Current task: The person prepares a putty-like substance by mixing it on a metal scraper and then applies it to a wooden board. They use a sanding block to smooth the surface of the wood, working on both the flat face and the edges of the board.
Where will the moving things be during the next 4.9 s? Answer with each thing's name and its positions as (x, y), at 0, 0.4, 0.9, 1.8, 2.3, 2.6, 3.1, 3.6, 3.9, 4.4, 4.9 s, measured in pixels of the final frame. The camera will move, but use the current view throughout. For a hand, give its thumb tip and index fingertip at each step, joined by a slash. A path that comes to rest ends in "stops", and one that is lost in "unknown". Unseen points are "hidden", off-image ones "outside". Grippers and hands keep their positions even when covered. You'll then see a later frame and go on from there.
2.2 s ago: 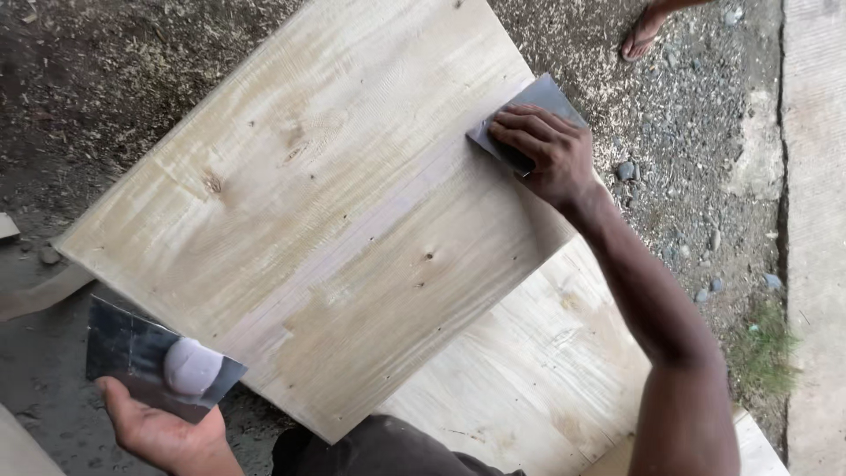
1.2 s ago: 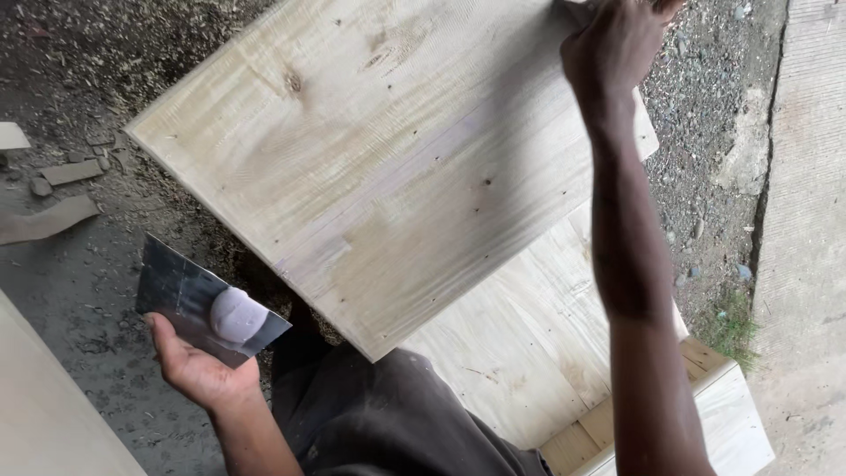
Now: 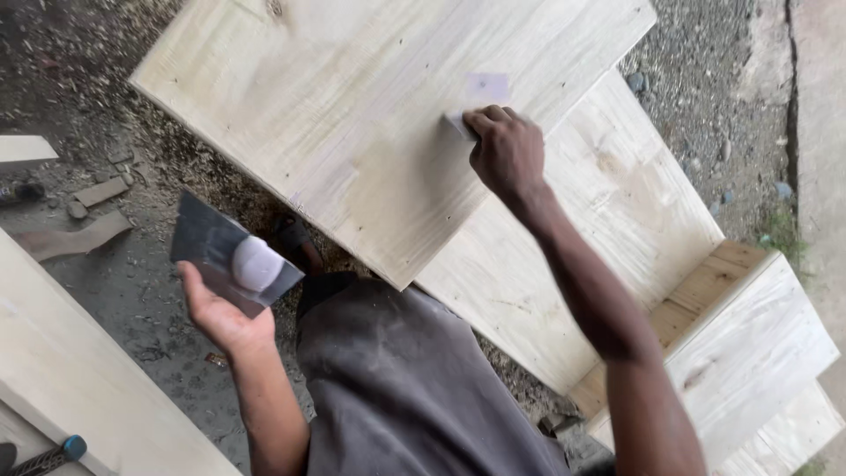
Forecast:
large metal scraper with lump of pink putty: (230, 254) (271, 222) (280, 185) (124, 221) (42, 187) (8, 112) outside outside outside outside outside
small metal putty scraper: (465, 123) (467, 155) (386, 257) (431, 75) (405, 18) (389, 45) (374, 22) (334, 7) outside outside (247, 19)
left hand: (176, 268)/(192, 236) (205, 234)/(225, 201) (208, 210)/(238, 179) (45, 244)/(84, 225) outside outside outside outside outside outside outside
right hand: (487, 118)/(470, 111) (484, 157)/(459, 148) (365, 281)/(351, 265) (451, 70)/(428, 62) (425, 49)/(402, 38) (404, 63)/(379, 41) (392, 48)/(376, 31) (336, 18)/outside outside outside (274, 12)/outside

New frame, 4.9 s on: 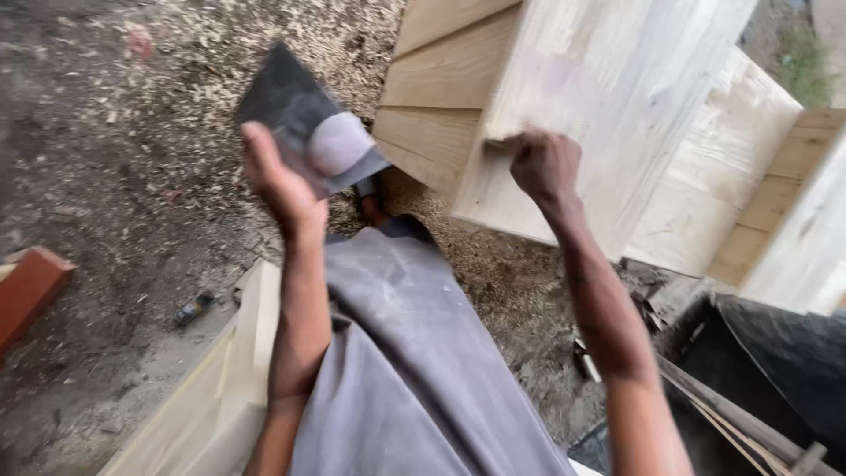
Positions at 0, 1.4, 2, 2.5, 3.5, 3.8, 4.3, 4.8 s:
large metal scraper with lump of pink putty: (308, 126) (308, 110) (318, 115) (355, 126) (384, 150) (385, 151) (425, 166) (429, 177)
small metal putty scraper: (508, 141) (496, 167) (495, 226) (507, 241) (539, 244) (550, 262) (582, 274) (574, 253)
left hand: (245, 128)/(271, 107) (247, 124)/(262, 102) (256, 122)/(269, 94) (298, 131)/(311, 108) (350, 141)/(351, 120) (360, 139)/(350, 123) (416, 147)/(405, 126) (411, 159)/(411, 144)
right hand: (532, 131)/(511, 125) (514, 171)/(499, 176) (484, 224)/(480, 212) (502, 235)/(503, 225) (526, 233)/(530, 233) (545, 237)/(546, 244) (571, 258)/(576, 255) (559, 240)/(564, 236)

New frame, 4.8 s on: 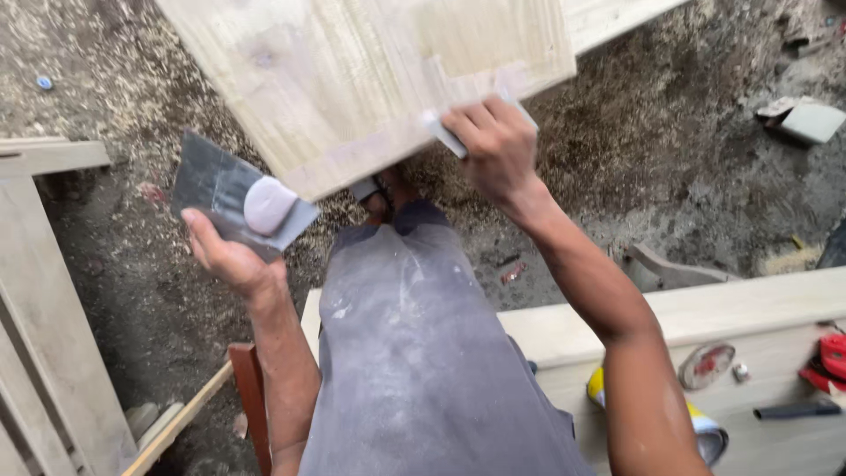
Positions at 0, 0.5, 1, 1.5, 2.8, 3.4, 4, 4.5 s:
large metal scraper with lump of pink putty: (241, 197) (232, 191) (259, 195) (289, 180) (396, 152) (207, 79) outside outside
small metal putty scraper: (476, 127) (445, 174) (456, 124) (555, 61) (542, 43) (320, 132) (220, 60) outside
left hand: (178, 216)/(196, 185) (174, 211)/(193, 179) (202, 219)/(225, 187) (238, 188)/(255, 158) (357, 172)/(355, 141) (141, 114)/(198, 104) outside outside
right hand: (445, 128)/(447, 120) (432, 166)/(428, 158) (441, 141)/(435, 139) (525, 57)/(533, 48) (534, 38)/(530, 45) (298, 164)/(275, 151) (238, 71)/(219, 47) outside

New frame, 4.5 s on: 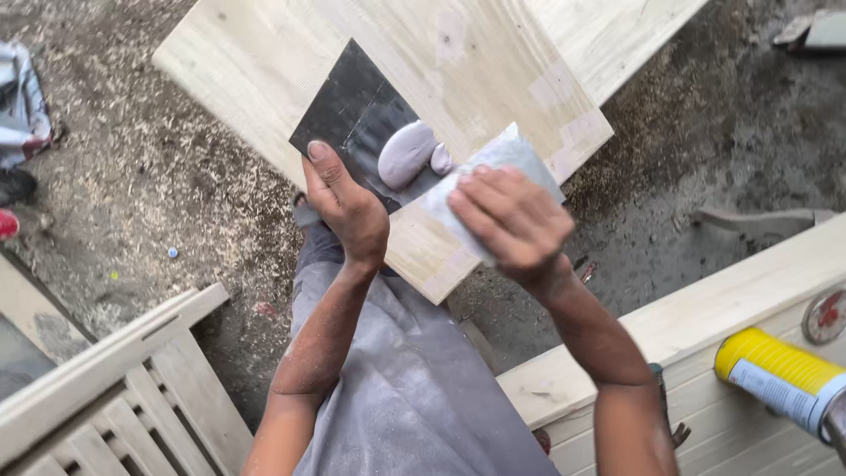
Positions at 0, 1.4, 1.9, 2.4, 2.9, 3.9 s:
large metal scraper with lump of pink putty: (370, 130) outside outside outside outside outside
small metal putty scraper: (494, 192) (556, 78) (510, 17) (484, 55) (440, 66) outside
left hand: (314, 151)/(323, 134) outside outside outside outside outside
right hand: (472, 203)/(463, 193) (562, 91)/(558, 68) (511, 38)/(512, 8) (498, 71)/(497, 43) (455, 77)/(457, 46) outside

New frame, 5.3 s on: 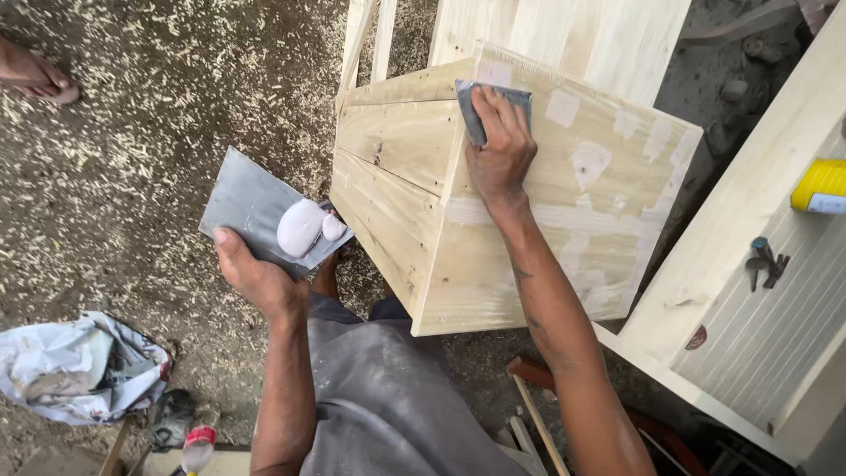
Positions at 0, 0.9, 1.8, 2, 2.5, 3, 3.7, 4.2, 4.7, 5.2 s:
large metal scraper with lump of pink putty: (271, 216) (358, 200) (259, 237) (251, 242) (259, 297) (259, 323) (274, 346) (275, 361) (278, 370) (280, 373)
small metal putty scraper: (492, 112) (468, 258) (483, 146) (477, 193) (475, 183) (461, 220) (447, 265) (450, 266) (454, 320) (431, 340)
left hand: (212, 241)/(236, 213) (300, 227)/(327, 208) (204, 268)/(225, 235) (196, 276)/(223, 246) (207, 335)/(223, 299) (214, 364)/(232, 327) (230, 387)/(248, 352) (230, 402)/(245, 363) (231, 408)/(247, 370) (236, 409)/(249, 373)
right hand: (479, 132)/(474, 98) (445, 273)/(435, 264) (504, 149)/(482, 136) (499, 197)/(476, 178) (490, 194)/(474, 182) (476, 218)/(466, 210) (460, 263)/(452, 260) (465, 266)/(452, 263) (440, 312)/(440, 307) (449, 338)/(437, 333)

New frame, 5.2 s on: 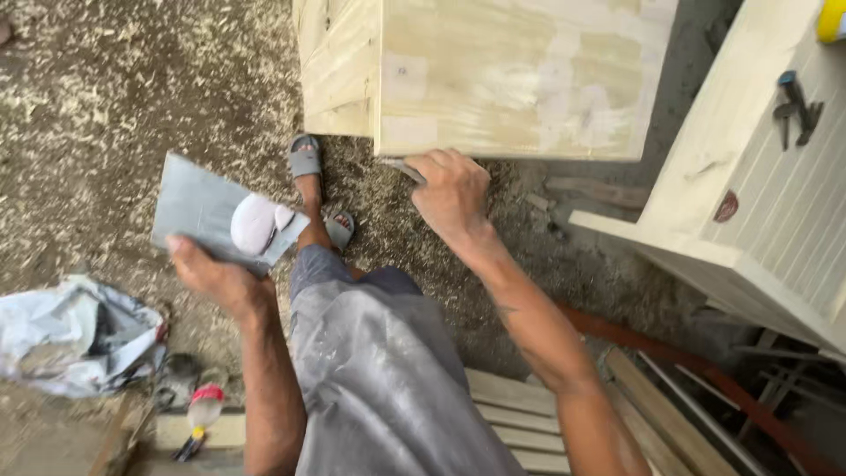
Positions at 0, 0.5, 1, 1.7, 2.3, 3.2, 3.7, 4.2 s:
large metal scraper with lump of pink putty: (225, 216) (231, 190) (268, 142) (242, 17) outside outside outside outside
small metal putty scraper: (404, 169) (560, 69) (523, 136) (362, 156) (267, 188) (277, 52) (323, 46) (346, 46)
left hand: (169, 246)/(187, 217) (174, 209)/(196, 188) (212, 154)/(230, 134) outside/(188, 43) outside outside outside outside
right hand: (426, 166)/(410, 157) (562, 71)/(559, 59) (531, 143)/(516, 128) (318, 179)/(309, 144) (281, 211)/(275, 173) (283, 61)/(302, 54) (330, 42)/(337, 43) (359, 49)/(367, 37)

